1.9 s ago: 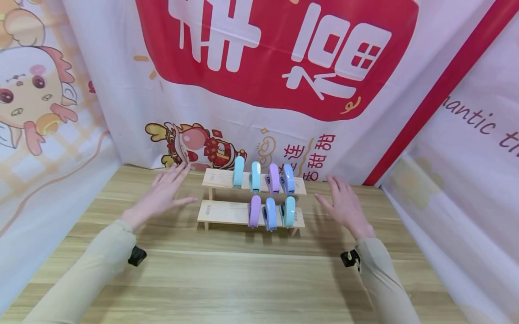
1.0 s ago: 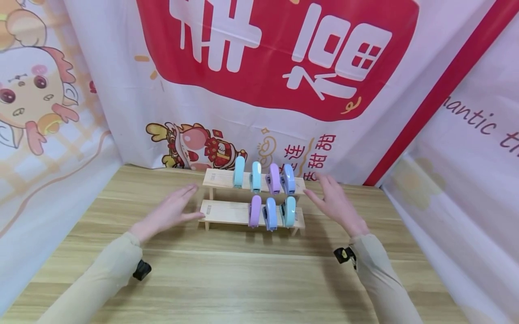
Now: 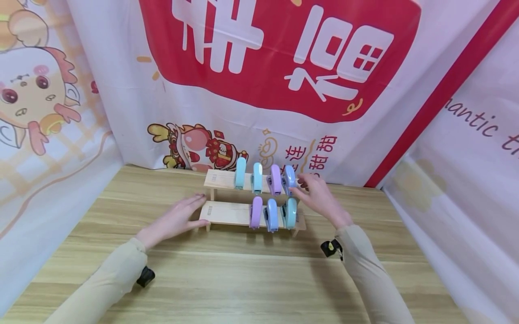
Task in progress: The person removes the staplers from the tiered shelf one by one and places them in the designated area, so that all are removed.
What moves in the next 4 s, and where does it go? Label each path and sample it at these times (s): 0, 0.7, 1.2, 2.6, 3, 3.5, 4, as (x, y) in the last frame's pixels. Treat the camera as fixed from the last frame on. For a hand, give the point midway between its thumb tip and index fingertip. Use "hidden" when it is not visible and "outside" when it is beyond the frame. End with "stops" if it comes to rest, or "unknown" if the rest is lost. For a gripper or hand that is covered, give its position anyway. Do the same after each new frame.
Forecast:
blue mini stapler: (289, 179) (290, 178) (290, 177) (304, 176) (315, 180) (323, 188) (327, 196)
right hand: (288, 183) (283, 187) (284, 185) (299, 183) (310, 187) (319, 193) (322, 202)

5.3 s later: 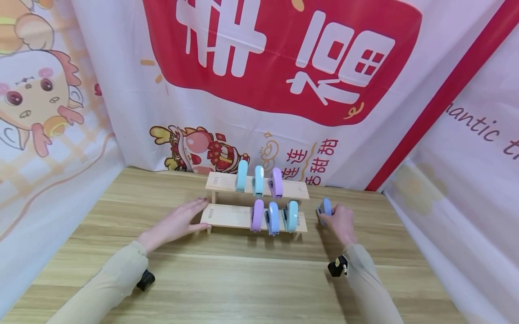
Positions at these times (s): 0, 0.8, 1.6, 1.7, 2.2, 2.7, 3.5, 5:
right hand: (321, 216) (321, 219) (321, 219) (322, 219) (327, 210) (323, 194) (298, 185) (270, 186)

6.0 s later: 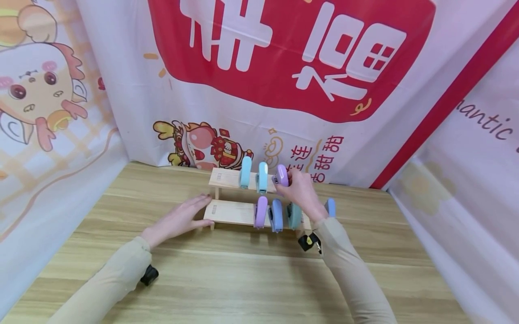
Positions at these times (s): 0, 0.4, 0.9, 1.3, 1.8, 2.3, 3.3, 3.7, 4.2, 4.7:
purple mini stapler: (282, 176) (284, 176) (291, 175) (302, 174) (320, 177) (333, 186) (349, 200) (351, 204) (352, 207) (350, 210)
right hand: (277, 183) (279, 183) (284, 181) (294, 181) (310, 184) (328, 192) (344, 206) (344, 212) (344, 215) (345, 218)

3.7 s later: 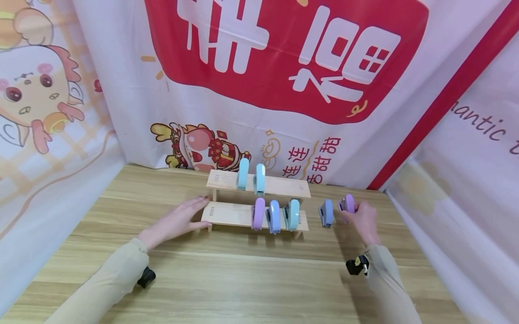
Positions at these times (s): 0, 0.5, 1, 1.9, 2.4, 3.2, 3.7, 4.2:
purple mini stapler: (348, 205) (349, 208) (347, 211) (346, 212) (346, 213) (345, 217) stops
right hand: (341, 213) (341, 216) (342, 219) (342, 219) (342, 219) (347, 208) (340, 198) (324, 185)

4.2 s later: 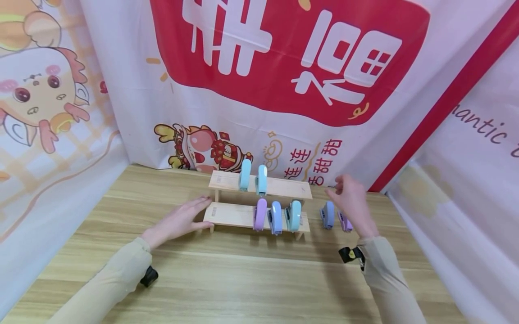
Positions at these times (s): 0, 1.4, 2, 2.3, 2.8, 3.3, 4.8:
mint mini stapler: (262, 180) (262, 180) (263, 178) (262, 178) (264, 178) (265, 179) (293, 176)
right hand: (326, 186) (267, 185) (258, 184) (257, 186) (261, 185) (263, 185) (292, 183)

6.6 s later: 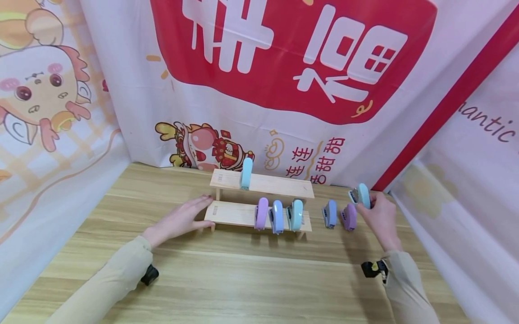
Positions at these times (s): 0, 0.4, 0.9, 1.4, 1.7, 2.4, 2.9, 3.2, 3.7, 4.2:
mint mini stapler: (362, 196) (367, 203) (372, 207) (374, 212) (373, 214) (370, 217) stops
right hand: (358, 202) (364, 209) (368, 214) (370, 220) (369, 221) (368, 224) stops

